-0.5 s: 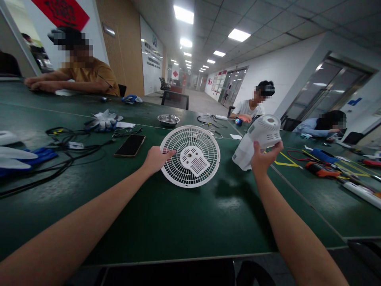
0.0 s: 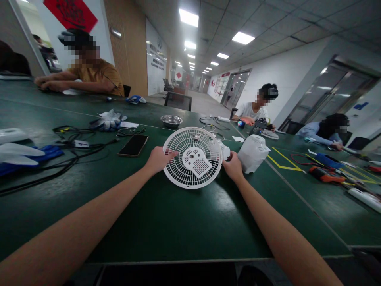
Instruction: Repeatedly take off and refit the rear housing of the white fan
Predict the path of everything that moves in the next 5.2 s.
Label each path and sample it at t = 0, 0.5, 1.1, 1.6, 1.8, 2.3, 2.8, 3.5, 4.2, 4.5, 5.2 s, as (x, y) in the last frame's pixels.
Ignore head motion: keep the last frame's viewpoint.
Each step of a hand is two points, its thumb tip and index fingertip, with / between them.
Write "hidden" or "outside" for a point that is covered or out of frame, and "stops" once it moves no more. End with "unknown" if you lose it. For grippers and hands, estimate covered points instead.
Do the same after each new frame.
white fan grille with motor: (192, 158) (191, 158) (191, 155) (191, 166) (188, 170) (188, 171) (189, 172) (188, 175) (185, 182) stops
small white vented rear housing: (224, 151) (220, 150) (220, 151) (220, 151) (220, 151) (218, 153) (217, 149) (202, 150) (198, 160) stops
right hand: (218, 157)/(227, 151) (219, 155)/(220, 150) (209, 157)/(202, 159) (207, 168)/(216, 158) (203, 176)/(209, 159) (219, 161)/(225, 148) (227, 151)/(226, 151) (207, 167)/(216, 147) (205, 173)/(209, 150) (205, 171)/(209, 149) (202, 172)/(206, 149)

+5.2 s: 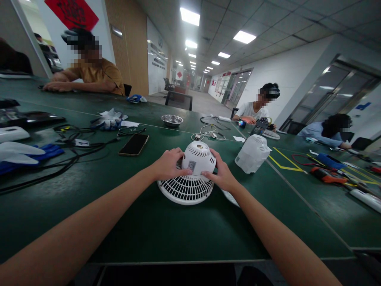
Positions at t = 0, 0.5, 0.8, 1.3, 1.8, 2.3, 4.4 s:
white fan grille with motor: (186, 182) (185, 181) (188, 178) (192, 179) (192, 179) (192, 179) (199, 160)
left hand: (192, 171)/(187, 160) (191, 174)/(187, 160) (187, 168)/(191, 149) (194, 180)/(196, 143) (194, 179)/(196, 144) (194, 179)/(196, 145) (182, 155)/(181, 157)
right hand: (203, 173)/(207, 149) (202, 174)/(206, 148) (203, 175)/(210, 146) (204, 179)/(206, 150) stops

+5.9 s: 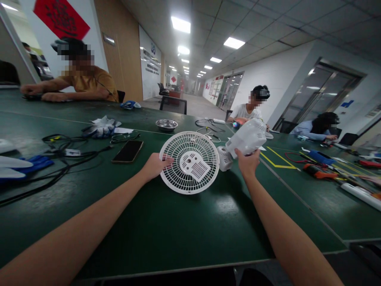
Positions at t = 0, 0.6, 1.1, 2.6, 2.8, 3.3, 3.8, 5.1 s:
white fan grille with motor: (189, 163) (190, 163) (189, 163) (189, 163) (189, 163) (190, 158) (185, 171) (184, 175)
small white vented rear housing: (224, 159) (224, 159) (224, 159) (224, 159) (224, 159) (224, 159) (224, 159) (211, 154)
tall white plastic housing: (247, 137) (241, 148) (244, 149) (243, 153) stops
left hand: (174, 160)/(173, 160) (174, 159)/(173, 160) (174, 160)/(173, 161) (174, 160)/(172, 163) (174, 160)/(172, 163) (170, 151)/(171, 161) (169, 151)/(170, 164) (171, 154)/(167, 167)
right hand: (235, 150)/(249, 148) (237, 154)/(250, 151) (245, 149)/(259, 145) (219, 155)/(222, 152) (209, 159)/(203, 163) (206, 159)/(202, 160) (200, 173)/(209, 159) (219, 155)/(221, 152)

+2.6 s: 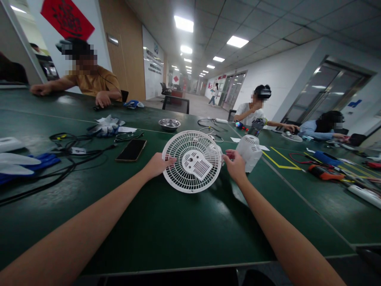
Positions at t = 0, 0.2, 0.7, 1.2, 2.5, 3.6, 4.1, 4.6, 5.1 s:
white fan grille with motor: (192, 162) (192, 162) (193, 158) (188, 171) (186, 174) (187, 178) (183, 187) (184, 187) (186, 185)
small white vented rear housing: (223, 156) (223, 156) (223, 156) (223, 156) (215, 154) (195, 158) (192, 163) (204, 152) (208, 137)
left hand: (177, 159)/(175, 163) (177, 159)/(175, 162) (173, 150)/(174, 160) (172, 150)/(172, 163) (174, 154)/(170, 166) (187, 169)/(186, 152) (187, 176)/(186, 162) (188, 178)/(186, 162) (188, 179)/(188, 164)
right hand: (222, 155)/(225, 152) (212, 158)/(206, 163) (209, 159)/(205, 160) (203, 173)/(213, 159) (222, 154)/(224, 152) (201, 173)/(206, 151) (201, 177)/(203, 155) (202, 178)/(204, 155) (203, 180)/(208, 157)

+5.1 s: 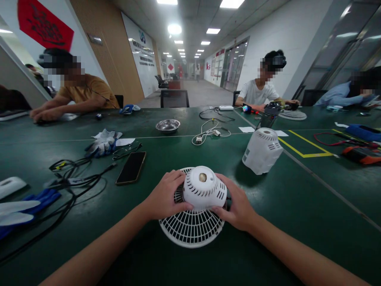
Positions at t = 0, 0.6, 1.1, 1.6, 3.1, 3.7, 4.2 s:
small white vented rear housing: (204, 189) (200, 187) (200, 181) (202, 184) (199, 191) stops
left hand: (193, 208)/(192, 183) (193, 210)/(192, 175) (192, 202)/(188, 181) (194, 201)/(191, 180) (192, 210)/(193, 185) (195, 216)/(189, 164) (196, 210)/(190, 166)
right hand: (212, 208)/(214, 176) (209, 205)/(211, 174) (201, 199)/(209, 172) (205, 200)/(208, 174) (202, 213)/(202, 174) (205, 213)/(209, 169) (210, 215)/(206, 174)

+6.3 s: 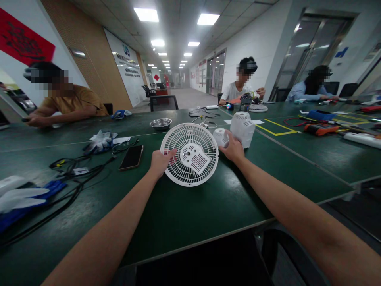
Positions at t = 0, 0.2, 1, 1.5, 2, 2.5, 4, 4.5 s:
tall white plastic housing: (242, 130) (242, 130) (247, 122) (228, 127) (245, 128) (243, 128) (242, 134) (242, 134)
left hand: (177, 149)/(175, 152) (177, 150)/(175, 152) (178, 150)/(176, 152) (177, 151)/(176, 152) (177, 150)/(176, 152) (177, 151)/(176, 152) (177, 150)/(176, 152) (171, 145)/(169, 148)
right hand: (220, 146)/(227, 131) (219, 147)/(226, 132) (238, 133)/(253, 128) (224, 136)/(236, 129) (242, 132)/(257, 123) (242, 131)/(257, 122) (212, 148)/(220, 153) (203, 150)/(196, 154)

